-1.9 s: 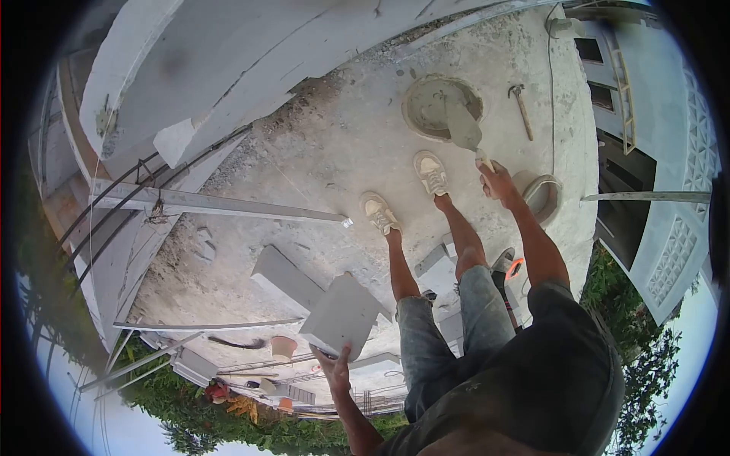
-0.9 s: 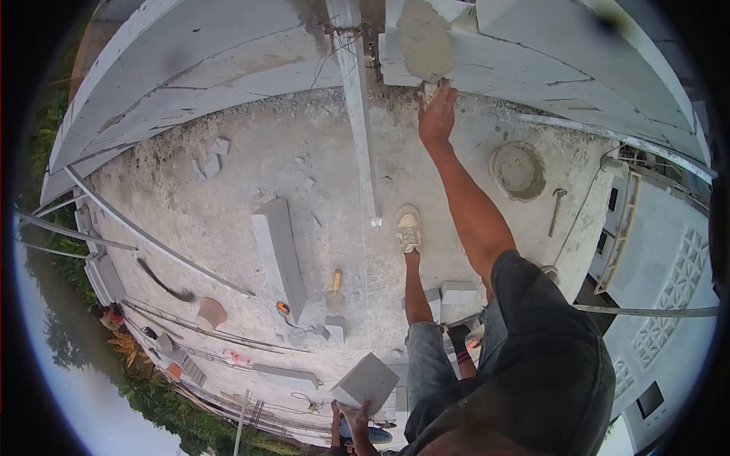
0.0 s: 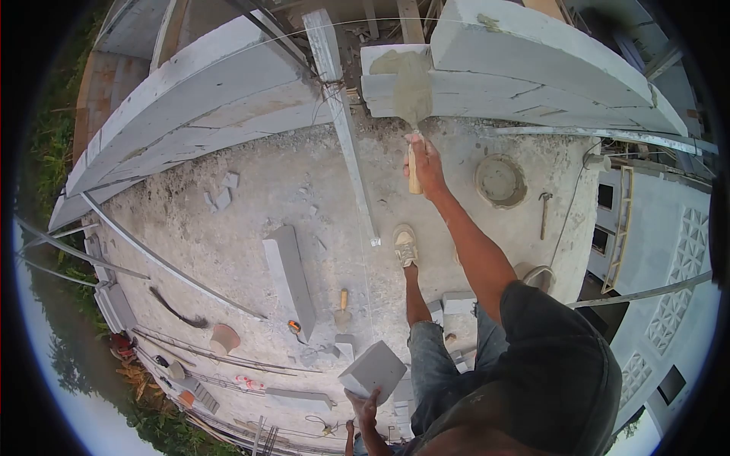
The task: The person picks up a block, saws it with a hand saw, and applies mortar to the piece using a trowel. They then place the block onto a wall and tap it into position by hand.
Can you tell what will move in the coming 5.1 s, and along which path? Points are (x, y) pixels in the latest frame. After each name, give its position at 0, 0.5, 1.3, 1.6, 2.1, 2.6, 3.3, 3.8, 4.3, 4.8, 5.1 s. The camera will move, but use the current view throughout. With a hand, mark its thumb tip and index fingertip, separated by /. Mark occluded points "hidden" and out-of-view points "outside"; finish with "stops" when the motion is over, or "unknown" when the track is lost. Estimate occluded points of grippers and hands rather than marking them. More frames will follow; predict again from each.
grey cut concrete block: (373, 372) (375, 381) (371, 386) (368, 384) (365, 375) (384, 339) (410, 303) (391, 365) (356, 370) (309, 338) (313, 342)
pointed mortar trowel with wooden handle: (413, 105) (415, 112) (409, 98) (393, 94) (449, 133) (518, 190) (508, 200) (485, 162) (444, 80) (442, 79) (467, 142)
left hand: (380, 390)/(347, 385) (382, 398)/(348, 392) (379, 402)/(344, 394) (374, 400)/(339, 393) (370, 393)/(335, 385) (391, 361)/(353, 348) (423, 331)/(376, 317) (404, 384)/(355, 378) (366, 388)/(328, 380) (317, 362)/(277, 349) (320, 363)/(285, 351)
right hand: (415, 137)/(406, 141) (426, 151)/(425, 158) (401, 127)/(413, 134) (394, 111)/(387, 124) (446, 188)/(464, 169) (523, 212)/(527, 205) (519, 217)/(521, 216) (516, 202)/(521, 185) (447, 119)/(452, 127) (455, 119)/(459, 127) (481, 171)/(485, 168)

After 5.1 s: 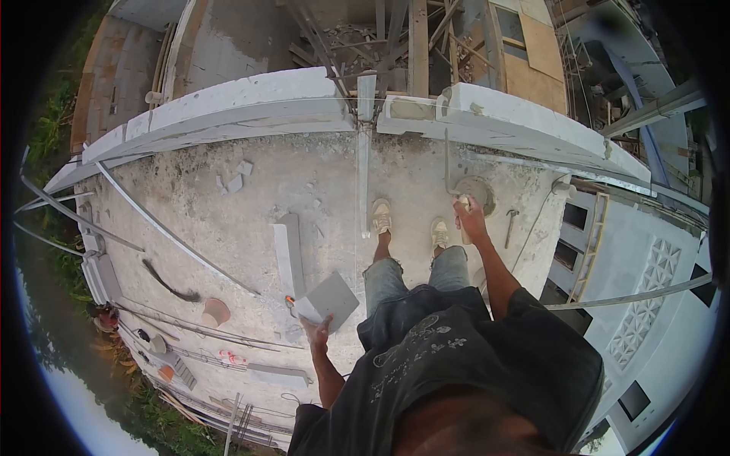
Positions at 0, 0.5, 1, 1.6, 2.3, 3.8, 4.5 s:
grey cut concrete block: (327, 302) (342, 323) (334, 314) (334, 319) (367, 288) (532, 230) (569, 238)
pointed mortar trowel with wooden handle: (448, 177) (428, 131) (443, 177) (451, 149) (496, 210) (534, 237) (576, 245)
left hand: (333, 317)/(303, 310) (347, 335)/(315, 330) (340, 326)/(309, 324) (339, 331)/(306, 326) (371, 305)/(341, 291) (525, 248)/(522, 210) (554, 273)/(551, 211)
right hand: (454, 197)/(458, 195) (411, 165)/(429, 154) (419, 201)/(435, 193) (468, 175)/(463, 178) (496, 225)/(500, 219) (531, 269)/(541, 262) (553, 298)/(574, 294)

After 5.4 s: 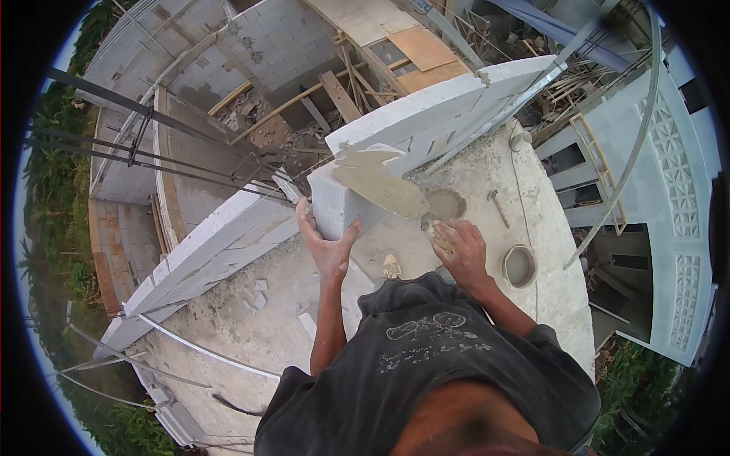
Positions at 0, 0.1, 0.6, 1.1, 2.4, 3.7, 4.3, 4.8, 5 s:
grey cut concrete block: (346, 192) (346, 194) (343, 192) (293, 132) (315, 155) (321, 164) stops
pointed mortar trowel with wooden handle: (395, 194) (424, 212) (408, 219) (485, 247) (479, 255) (475, 253) (473, 255) (466, 253) (449, 230)
left hand: (357, 223)/(304, 196) (353, 228)/(301, 202) (342, 226)/(288, 193) (285, 154)/(268, 112) (301, 168)/(295, 140) (311, 174)/(304, 147) stops
right hand: (437, 246)/(440, 224) (455, 255)/(462, 235) (455, 250)/(445, 256) (496, 271)/(494, 276) (486, 281)/(484, 285) (484, 280)/(483, 281) (481, 282)/(480, 283) (473, 283)/(477, 281) (457, 270)/(467, 258)

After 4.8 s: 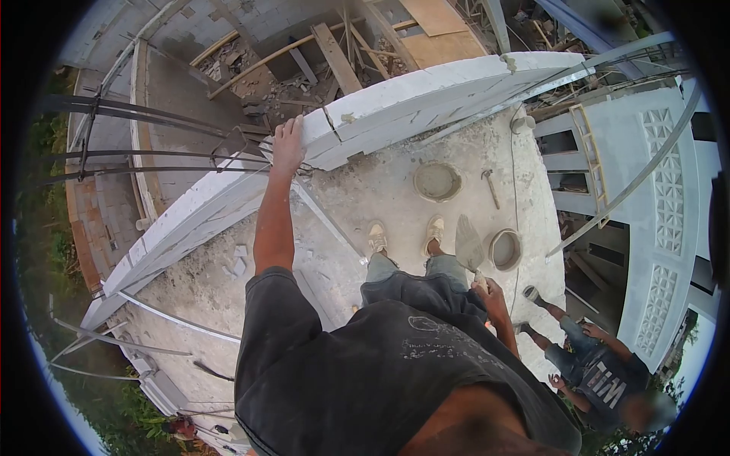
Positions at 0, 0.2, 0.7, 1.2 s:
pointed mortar trowel with wooden handle: (470, 252) (458, 230) (430, 212) (427, 213)
right hand: (474, 285)/(477, 281) (462, 275)/(473, 261) (442, 260)/(452, 243) (439, 260)/(449, 244)

